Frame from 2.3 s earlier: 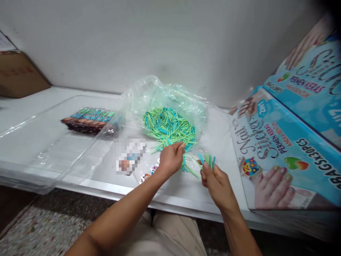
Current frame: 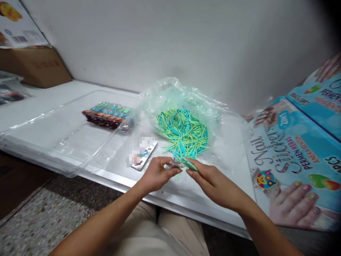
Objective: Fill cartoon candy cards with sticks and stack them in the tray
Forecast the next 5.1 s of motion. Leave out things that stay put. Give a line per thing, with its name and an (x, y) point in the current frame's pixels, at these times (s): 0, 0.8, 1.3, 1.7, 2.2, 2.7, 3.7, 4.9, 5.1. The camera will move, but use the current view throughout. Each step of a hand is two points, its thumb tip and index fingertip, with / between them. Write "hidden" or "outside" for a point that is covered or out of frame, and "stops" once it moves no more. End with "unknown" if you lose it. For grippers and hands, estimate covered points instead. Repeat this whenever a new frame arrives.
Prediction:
bunch of green and blue sticks: (190, 166) (186, 170) (186, 168) (188, 168) (186, 172) (185, 170) (185, 169) hidden hidden
cartoon candy card: hidden (176, 170) (173, 168) (173, 168) (176, 169) (173, 170) (183, 172) (167, 166) (167, 165)
right hand: (188, 171)/(179, 159) (188, 178)/(182, 171) (190, 175)/(193, 179) (190, 176)/(196, 181) (189, 178)/(197, 184) (189, 177)/(195, 181) (191, 174)/(183, 160) (171, 167)/(165, 171) (172, 165)/(165, 167)

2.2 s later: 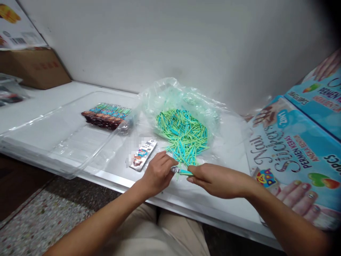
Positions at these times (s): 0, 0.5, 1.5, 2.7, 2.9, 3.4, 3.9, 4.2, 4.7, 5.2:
cartoon candy card: (175, 169) (172, 170) (181, 172) (167, 168) (167, 167) (168, 161) (116, 97) (119, 113) (125, 116) (125, 117)
left hand: (172, 168)/(178, 166) (175, 169)/(180, 169) (180, 171)/(182, 174) (172, 151)/(172, 149) (171, 150)/(172, 149) (173, 150)/(172, 150) (119, 95)/(119, 92) (121, 110)/(117, 100) (130, 116)/(130, 108) (130, 115)/(130, 114)
right hand: (188, 178)/(196, 184) (188, 177)/(194, 181) (190, 174)/(182, 161) (170, 167)/(164, 171) (171, 165)/(164, 168) (169, 167)/(168, 170) (176, 159)/(174, 156) (176, 160)/(173, 159) (174, 158)/(172, 159) (166, 159)/(164, 161)

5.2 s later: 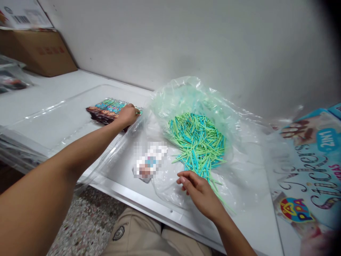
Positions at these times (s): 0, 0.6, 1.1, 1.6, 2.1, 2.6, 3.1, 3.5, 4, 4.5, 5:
cartoon candy card: (150, 161) (150, 161) (151, 161) (157, 160) (167, 208) (177, 212) (168, 198) stops
bunch of green and blue sticks: hidden hidden hidden hidden hidden hidden hidden hidden (213, 160) (222, 161) (220, 166)
left hand: (140, 115)/(139, 114) (139, 117)/(136, 110) (127, 87)/(126, 88) (166, 152)/(162, 136) (186, 196)/(182, 199) (199, 202)/(192, 203) (187, 189)/(183, 189) (198, 163)/(191, 145) (228, 154)/(224, 158) (231, 151)/(227, 145) (215, 145)/(218, 144)
right hand: (182, 178)/(177, 177) (166, 155)/(169, 156) (165, 148)/(166, 149) (178, 150)/(173, 151) (215, 192)/(216, 191) (211, 178)/(214, 177) (212, 173)/(214, 175) (217, 164)/(217, 165) (210, 165)/(207, 162) (216, 164)/(211, 164) (216, 161)/(215, 163)

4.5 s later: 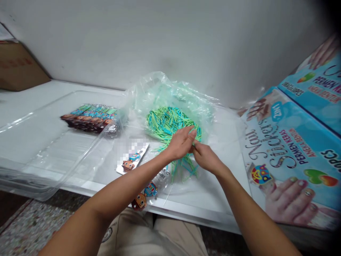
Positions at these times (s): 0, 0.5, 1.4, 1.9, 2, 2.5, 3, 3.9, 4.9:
bunch of green and blue sticks: (193, 144) (191, 149) (193, 148) (185, 163) (185, 164) (184, 171) (184, 171) (186, 175) (190, 178)
left hand: (195, 133)/(195, 130) (184, 131)/(188, 130) (183, 137)/(188, 142) (180, 159)/(179, 160) (181, 162)/(182, 159) (180, 168)/(179, 162) (185, 170)/(182, 162) (185, 175)/(191, 172) (186, 176)/(192, 165)
right hand: (190, 148)/(186, 150) (187, 144)/(187, 147) (190, 148)/(185, 153) (183, 165)/(181, 172) (182, 168)/(182, 176) (179, 173)/(182, 184) (179, 175)/(181, 185) (181, 177)/(184, 189) (171, 193)/(168, 199)

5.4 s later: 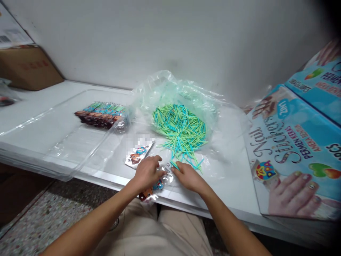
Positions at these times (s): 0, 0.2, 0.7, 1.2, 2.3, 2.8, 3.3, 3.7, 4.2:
cartoon candy card: (157, 183) (158, 184) (158, 184) (166, 171) (163, 170) (173, 174) (165, 166) (156, 158) (158, 149)
bunch of green and blue sticks: (175, 166) (177, 166) (181, 165) (182, 172) (183, 170) (180, 173) hidden hidden hidden
left hand: (165, 172)/(162, 160) (171, 172)/(170, 168) (175, 173)/(168, 174) (173, 174)/(171, 175) (173, 172)/(174, 175) (169, 171)/(173, 173) unknown
right hand: (173, 168)/(177, 174) (174, 169)/(176, 174) (178, 170)/(181, 176) (179, 177)/(184, 186) (179, 177)/(184, 185) (181, 181)/(176, 170) (149, 173)/(155, 142) (159, 166)/(156, 165) (162, 156)/(161, 157)

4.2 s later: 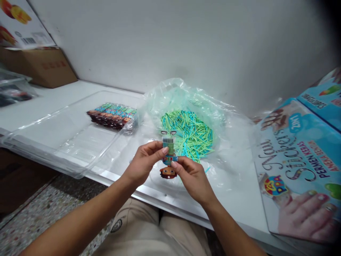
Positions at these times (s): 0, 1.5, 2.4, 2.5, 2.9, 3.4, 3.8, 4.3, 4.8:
cartoon candy card: hidden hidden (152, 167) (154, 168) (163, 165) (159, 175) (162, 188) (160, 183) (156, 166)
cartoon candy card: hidden hidden hidden hidden (146, 163) (155, 170) (155, 170) (155, 170) hidden
right hand: (173, 162)/(170, 163) (161, 154)/(163, 160) (161, 161)/(160, 168) (162, 163)/(161, 168) (171, 159)/(170, 164) (204, 173)/(198, 170) (201, 158)/(200, 158) (184, 152)/(187, 151) (202, 137)/(199, 137)

